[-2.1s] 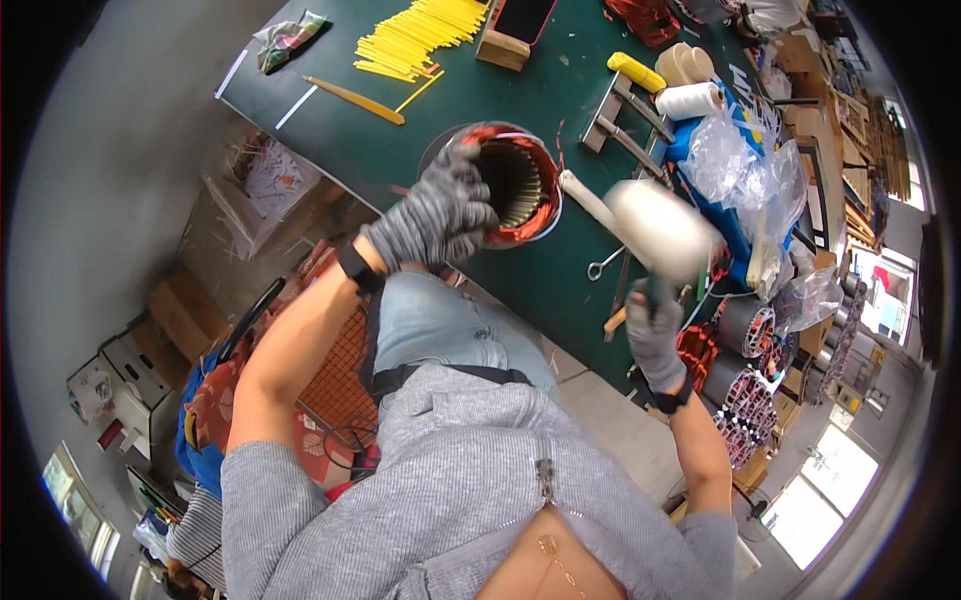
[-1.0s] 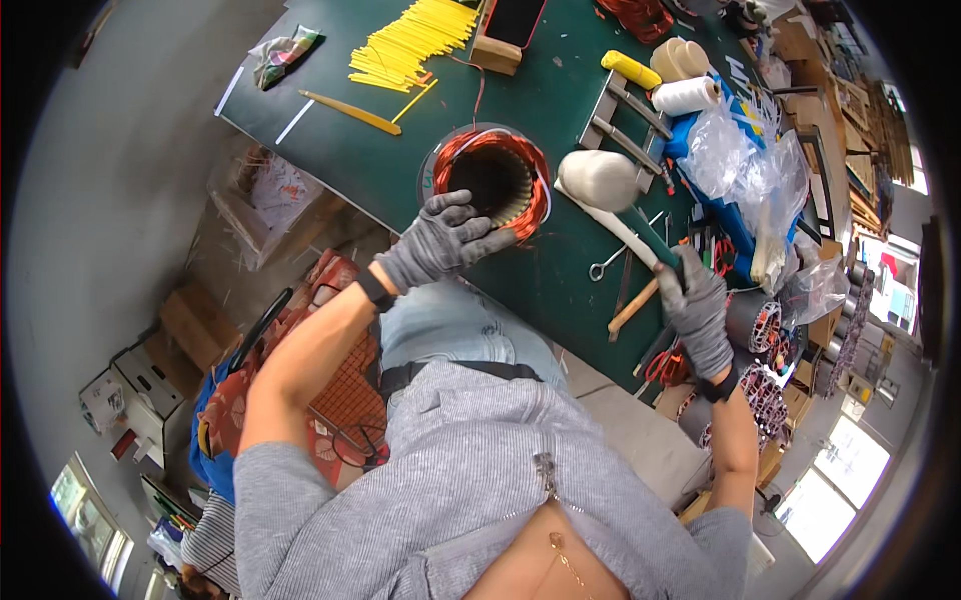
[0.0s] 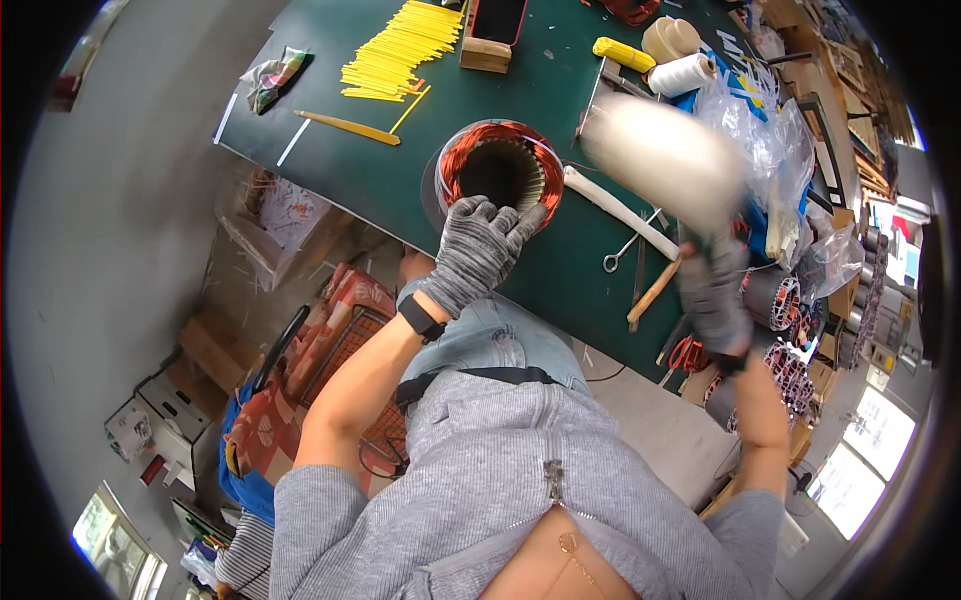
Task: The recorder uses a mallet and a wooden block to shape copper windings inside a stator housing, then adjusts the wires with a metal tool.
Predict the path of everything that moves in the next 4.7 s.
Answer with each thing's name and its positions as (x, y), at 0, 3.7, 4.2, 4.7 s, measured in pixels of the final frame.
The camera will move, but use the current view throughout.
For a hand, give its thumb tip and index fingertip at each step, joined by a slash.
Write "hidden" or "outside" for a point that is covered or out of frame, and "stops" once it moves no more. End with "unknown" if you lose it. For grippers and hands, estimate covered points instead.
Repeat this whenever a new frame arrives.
stator with copper windings: (497, 177) (477, 199) (488, 195) (502, 184)
left hand: (512, 235)/(535, 210) (456, 192)/(461, 187) (454, 177)/(457, 176) (459, 205)/(453, 197)

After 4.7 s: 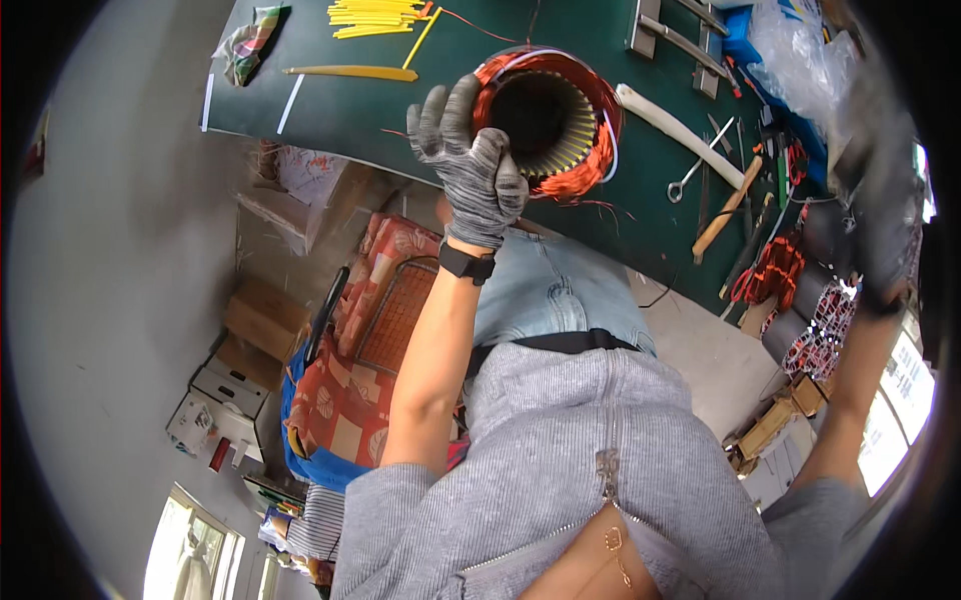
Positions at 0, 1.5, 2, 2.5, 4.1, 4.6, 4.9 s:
stator with copper windings: (542, 123) (514, 132) (538, 116) (540, 127) (524, 138) stops
white mallet with teal handle: hidden (713, 40) (776, 39) hidden hidden hidden (624, 51)
left hand: (494, 155)/(485, 145) (490, 125)/(494, 116) (489, 94)/(496, 86) (497, 131)/(500, 126) (484, 139)/(485, 127) (477, 143)/(481, 127) (476, 126)/(485, 106)
right hand: (768, 158)/(775, 142) (794, 135)/(797, 136) (770, 140)/(757, 79) (792, 163)/(789, 124) (729, 172)/(707, 121) (785, 166)/(768, 110) (741, 171)/(725, 133)

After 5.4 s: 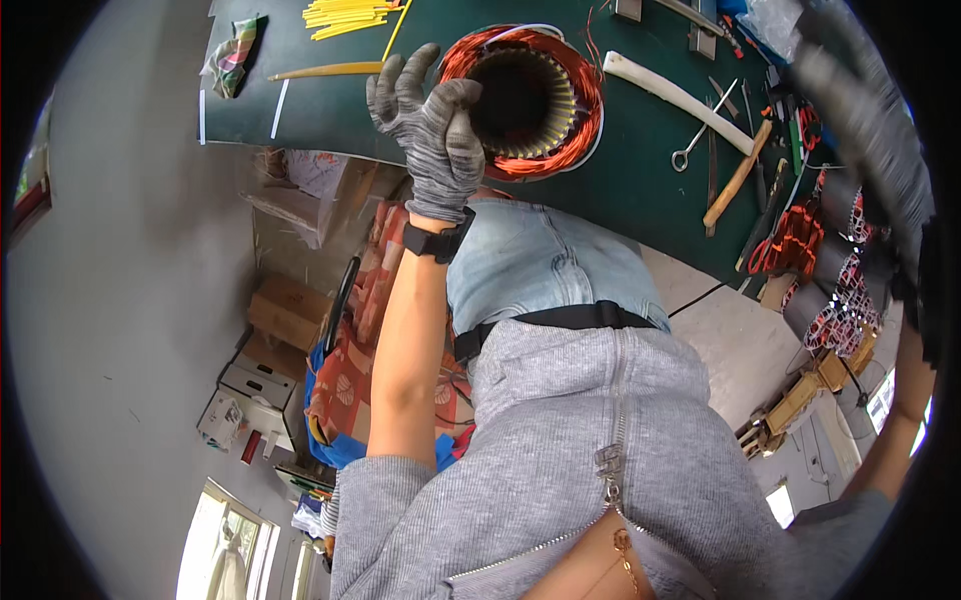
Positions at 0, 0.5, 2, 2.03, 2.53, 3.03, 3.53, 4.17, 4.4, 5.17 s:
stator with copper windings: (522, 102) (517, 101) (520, 107) (520, 107) (537, 99) (528, 92) (536, 107) (505, 103) (508, 96) (550, 114)
left hand: (468, 107)/(476, 92) (487, 107)/(488, 95) (333, 125)/(380, 133) (331, 120)/(385, 126) (509, 157)/(467, 120) (313, 277)/(326, 256) (512, 71)/(533, 43) (531, 175)/(529, 141) (542, 153)/(531, 126) (508, 60)/(495, 27)
right hand: (814, 126)/(800, 62) (849, 118)/(833, 60) (668, 76)/(633, 76) (654, 59)/(616, 51) (734, 56)/(692, 89) (527, 126)/(524, 112) (571, 106)/(535, 78) (583, 192)/(575, 179) (547, 171)/(536, 154) (558, 108)/(555, 111)

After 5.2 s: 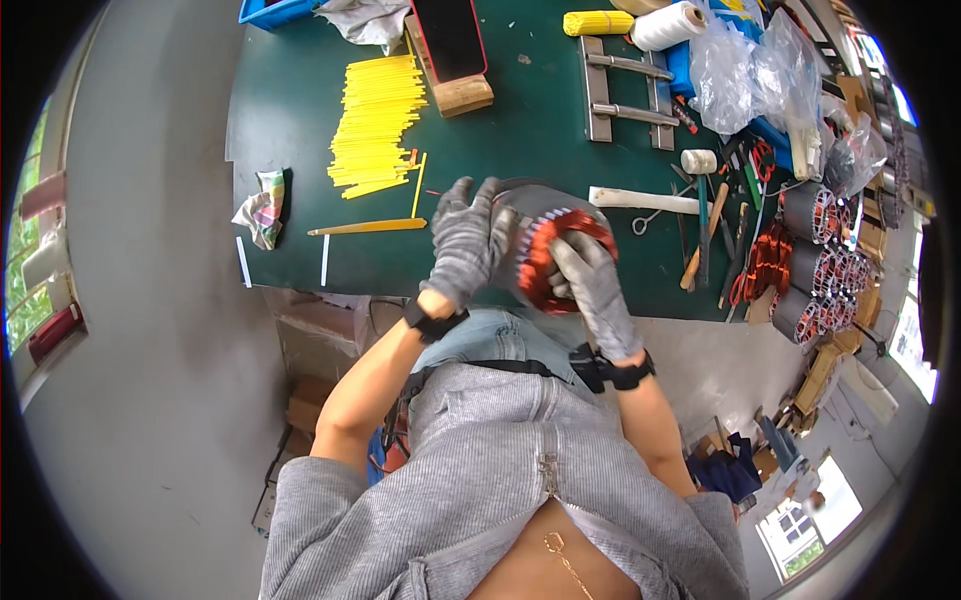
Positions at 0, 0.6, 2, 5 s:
stator with copper windings: (544, 247) (538, 257) (521, 235) (529, 248)
left hand: (505, 214)/(488, 181) (454, 212)/(455, 188) (502, 261)/(454, 224) (512, 259)/(511, 253)
right hand: (552, 255)/(549, 254) (516, 318)/(534, 288) (696, 231)/(710, 213) (707, 251)/(687, 212)

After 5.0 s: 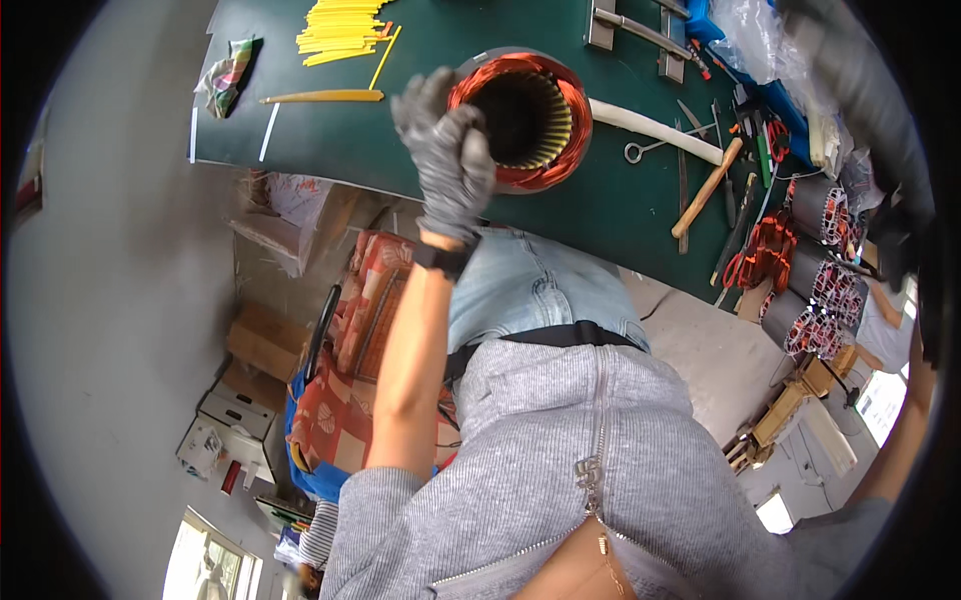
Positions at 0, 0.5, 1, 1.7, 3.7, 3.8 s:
stator with copper windings: (518, 122) (567, 108) (569, 112) (559, 105) (547, 108) (528, 118)
white mallet with teal handle: hidden hidden hidden hidden (641, 83) (585, 154)
left hand: (492, 118)/(494, 114) (502, 108)/(507, 103) (498, 92)/(508, 89) (491, 102)/(500, 89) (514, 99)/(523, 90) (510, 93)/(519, 85)

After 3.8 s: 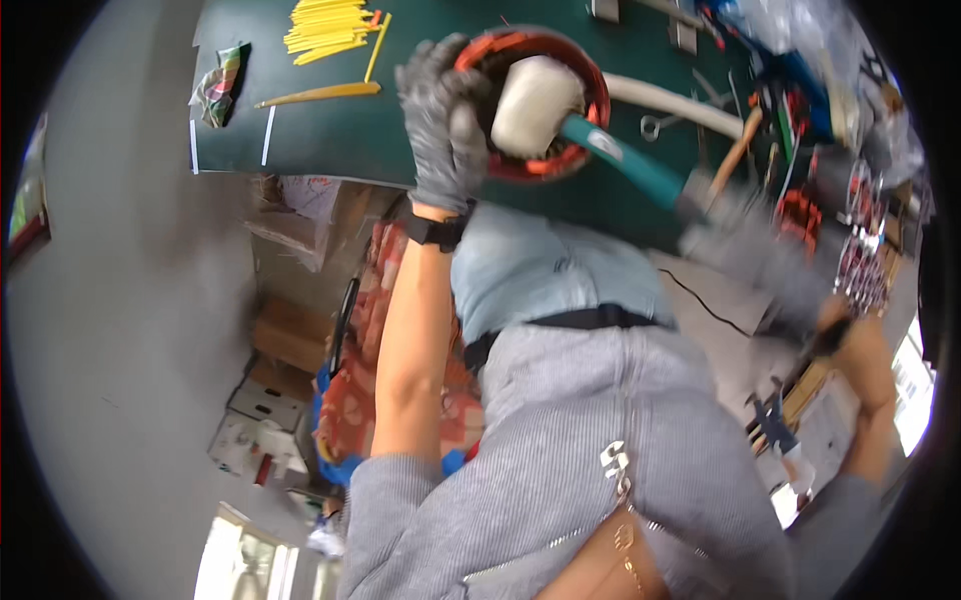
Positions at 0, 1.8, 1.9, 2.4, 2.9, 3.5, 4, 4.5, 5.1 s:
stator with copper windings: (529, 103) (537, 121) (532, 121) (520, 117) (517, 97) (530, 94) (545, 93) (522, 105) (515, 110)
white mallet with teal handle: (592, 138) (607, 175) (618, 223) (655, 145) (671, 133) (621, 35) hidden (578, 155) outside
left hand: (506, 80)/(517, 69) (497, 108)/(498, 98) (480, 104)/(487, 99) (462, 125)/(475, 118) (450, 101)/(466, 95) (495, 123)/(493, 109) (491, 108)/(497, 98) (469, 104)/(478, 101) (476, 91)/(488, 76)
right hand: (812, 145)/(791, 102) (689, 266)/(697, 228) (692, 276)/(699, 244) (643, 203)/(650, 201) (671, 186)/(669, 190) (717, 191)/(710, 155) (782, 146)/(771, 107) (740, 144)/(720, 100) (791, 79)/(769, 67)

